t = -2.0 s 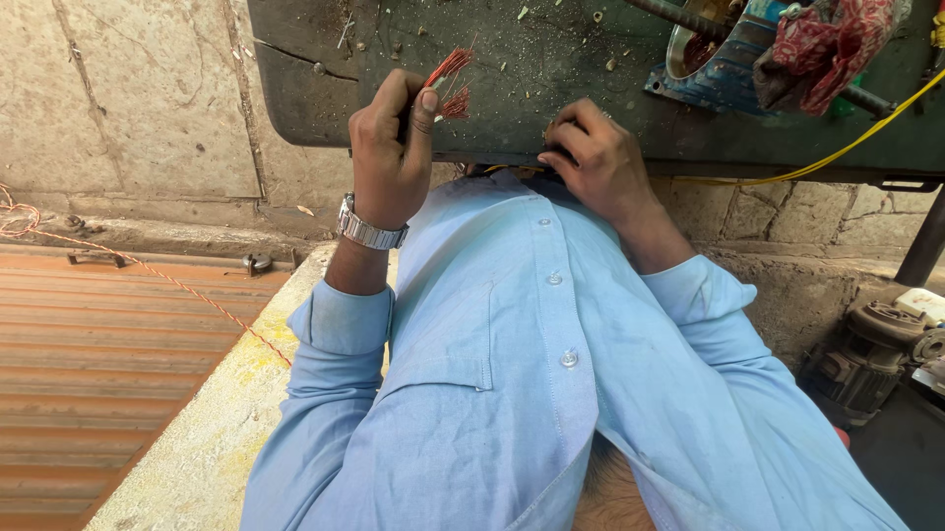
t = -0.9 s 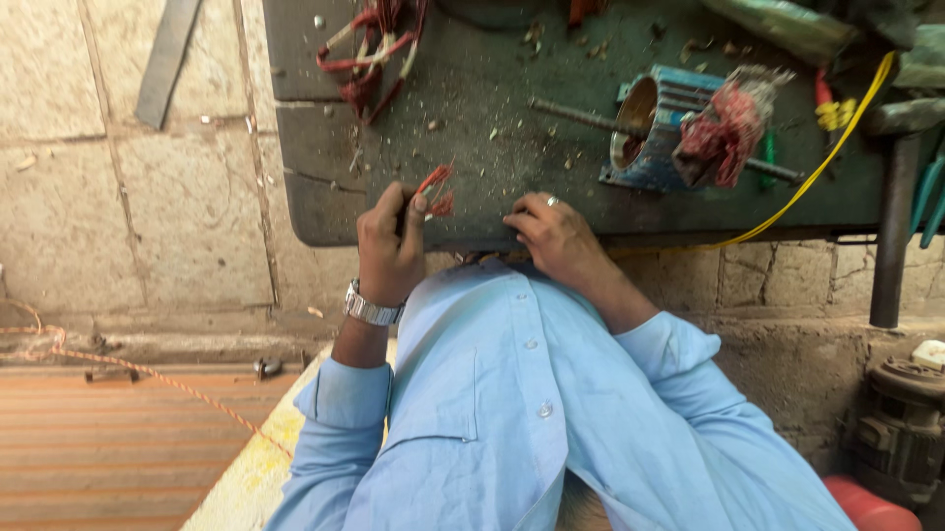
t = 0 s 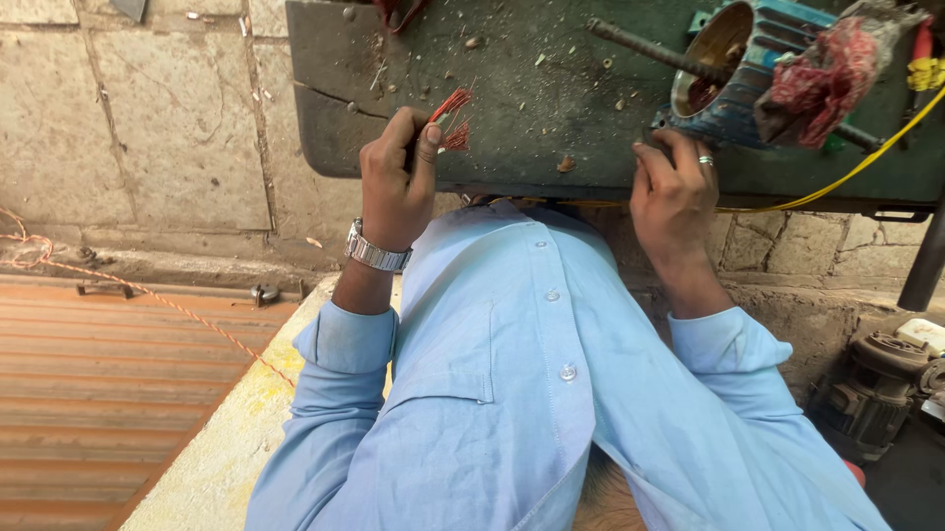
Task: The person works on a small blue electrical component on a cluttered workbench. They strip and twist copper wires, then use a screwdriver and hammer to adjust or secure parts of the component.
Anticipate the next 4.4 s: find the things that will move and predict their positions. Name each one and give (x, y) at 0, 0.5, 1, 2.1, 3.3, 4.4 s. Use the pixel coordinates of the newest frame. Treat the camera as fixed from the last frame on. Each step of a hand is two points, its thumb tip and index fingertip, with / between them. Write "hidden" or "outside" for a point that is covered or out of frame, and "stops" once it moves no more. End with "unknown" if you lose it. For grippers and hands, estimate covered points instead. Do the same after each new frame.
bundle of copper winding wire: (444, 117) (437, 119) (443, 120) (431, 125) (439, 134) (431, 136)
left hand: (436, 123)/(430, 141) (428, 126)/(425, 142) (431, 127)/(428, 143) (416, 137)/(416, 149) (431, 139)/(422, 157) (423, 142)/(420, 161)
right hand: (640, 161)/(635, 147) (554, 110)/(560, 90) (555, 106)/(558, 91) (544, 112)/(540, 87) (578, 116)/(575, 105) (573, 75)/(572, 74)

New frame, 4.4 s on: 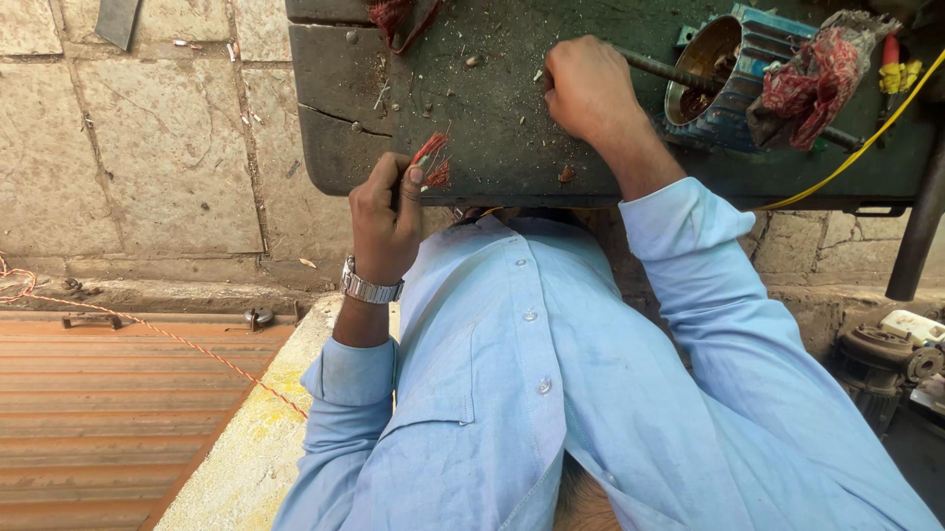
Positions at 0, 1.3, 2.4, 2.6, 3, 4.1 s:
left hand: (418, 165)/(415, 184) (414, 169)/(411, 186) (432, 159)/(425, 180) (436, 152)/(429, 173) (425, 163)/(415, 182) (410, 173)/(406, 187)
right hand: (557, 93)/(556, 91) (541, 105)/(545, 92) (548, 99)/(551, 87) (598, 136)/(595, 107) (614, 173)/(616, 180) (564, 84)/(560, 43)

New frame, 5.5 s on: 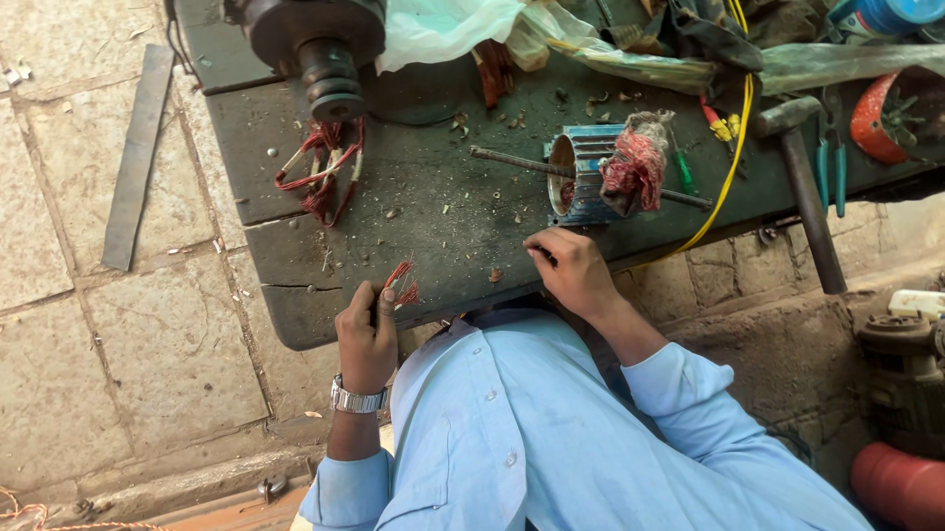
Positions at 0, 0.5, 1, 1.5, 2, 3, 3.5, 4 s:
bundle of copper winding wire: (397, 285) (405, 282) (404, 284) (395, 272) (411, 262) (406, 265) (408, 262) (398, 261)
left hand: (389, 289)/(387, 302) (398, 285)/(395, 299) (396, 287)/(393, 303) (389, 277)/(388, 293) (405, 267)/(400, 283) (400, 267)/(393, 283) (402, 266)/(395, 282) (392, 265)/(389, 278)
right hand: (530, 251)/(528, 243) (521, 260)/(517, 245) (527, 256)/(516, 246) (529, 252)/(518, 243) (579, 257)/(586, 245) (554, 256)/(557, 246) (545, 252)/(552, 240) (526, 254)/(540, 236)

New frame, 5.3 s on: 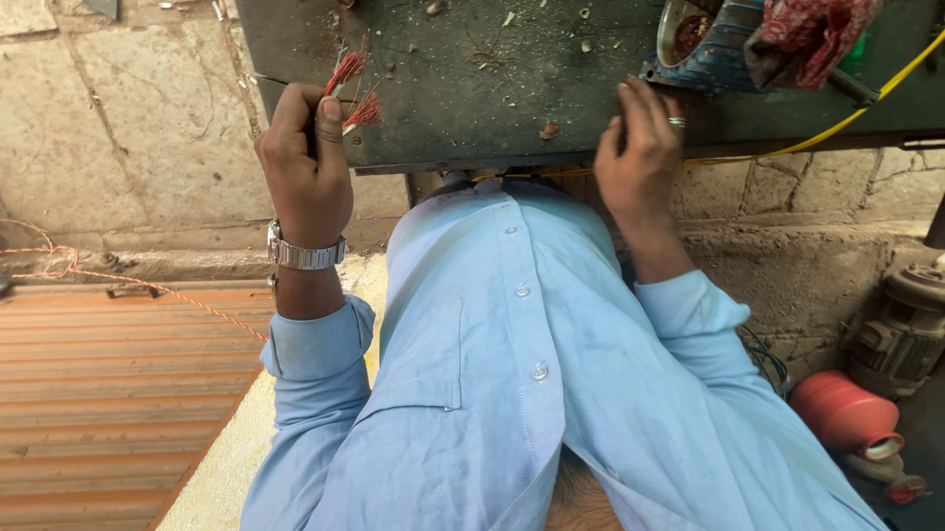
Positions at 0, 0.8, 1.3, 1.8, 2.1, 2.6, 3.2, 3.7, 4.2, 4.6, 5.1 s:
bundle of copper winding wire: (344, 91) (373, 116) (436, 120) (471, 135) (475, 148) (498, 186) (505, 174) (495, 142) (484, 130) (490, 136) (489, 127)
left hand: (330, 94)/(337, 113) (356, 124)/(364, 141) (424, 133)/(432, 129) (467, 152)/(468, 139) (482, 157)/(472, 153) (492, 199)/(486, 185) (503, 191)/(499, 183) (488, 157)/(486, 150) (480, 148)/(474, 142) (482, 149)/(467, 125) (470, 139)/(474, 122)
right hand: (617, 118)/(625, 87) (577, 21)/(577, 4) (525, 118)/(518, 110) (497, 138)/(491, 126) (497, 143)/(487, 135) (520, 176)/(503, 167) (519, 173)/(507, 163) (504, 145)/(499, 128) (494, 142)/(486, 130) stops

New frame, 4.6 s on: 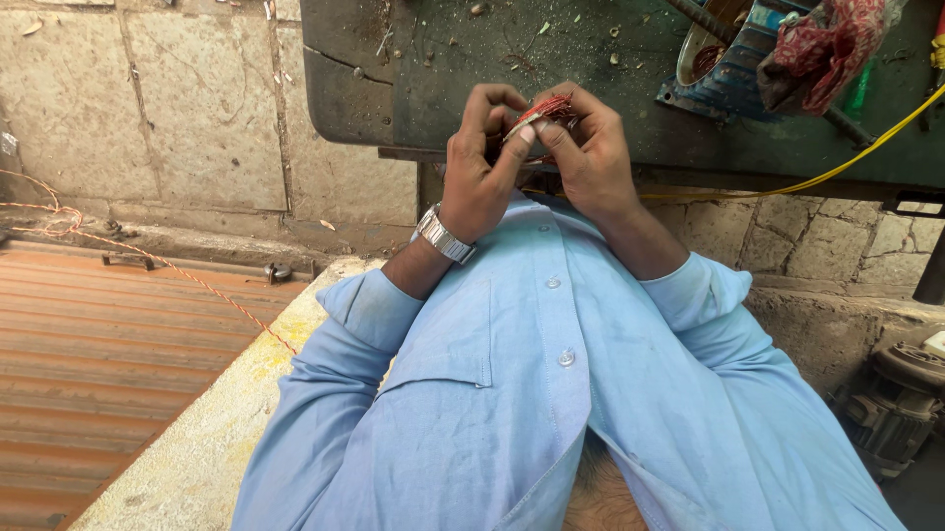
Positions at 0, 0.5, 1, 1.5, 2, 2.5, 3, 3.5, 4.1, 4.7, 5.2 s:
bundle of copper winding wire: (536, 117) (536, 109) (530, 101) (545, 99) (548, 95) (546, 93) (546, 90) (549, 96) stops
left hand: (527, 127)/(517, 103) (517, 117)/(522, 104) (517, 112)/(519, 105) (527, 111)/(535, 102) (525, 100)/(534, 101) (529, 100)/(534, 102) (528, 97)/(532, 100) (533, 100)/(537, 103) (533, 100)/(535, 102) (532, 100)/(534, 103) (529, 107)/(533, 107)
right hand: (537, 120)/(533, 116) (541, 121)/(535, 112) (543, 126)/(535, 109) (547, 130)/(546, 111) (545, 120)/(543, 105) (540, 124)/(541, 111) (536, 123)/(548, 105) (546, 116)/(556, 108) (545, 119)/(550, 113) (542, 118)/(551, 109) (547, 117)/(540, 119)

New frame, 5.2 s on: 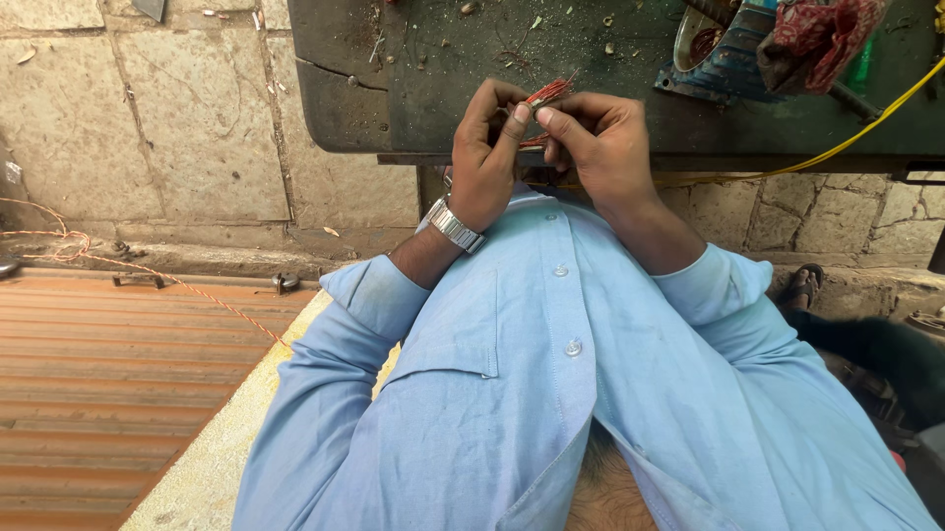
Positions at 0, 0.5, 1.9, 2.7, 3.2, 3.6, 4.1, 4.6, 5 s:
bundle of copper winding wire: (542, 99) (551, 99) (550, 92) (555, 84) (554, 82) (554, 86) (547, 79) stops
right hand: (541, 115)/(534, 117) (559, 111)/(553, 121) (548, 110)/(551, 103) (567, 121)/(552, 120) (547, 104)/(559, 92) (548, 107)/(557, 100) (563, 113)/(548, 108) (548, 108)/(559, 100) (556, 109)/(547, 106)

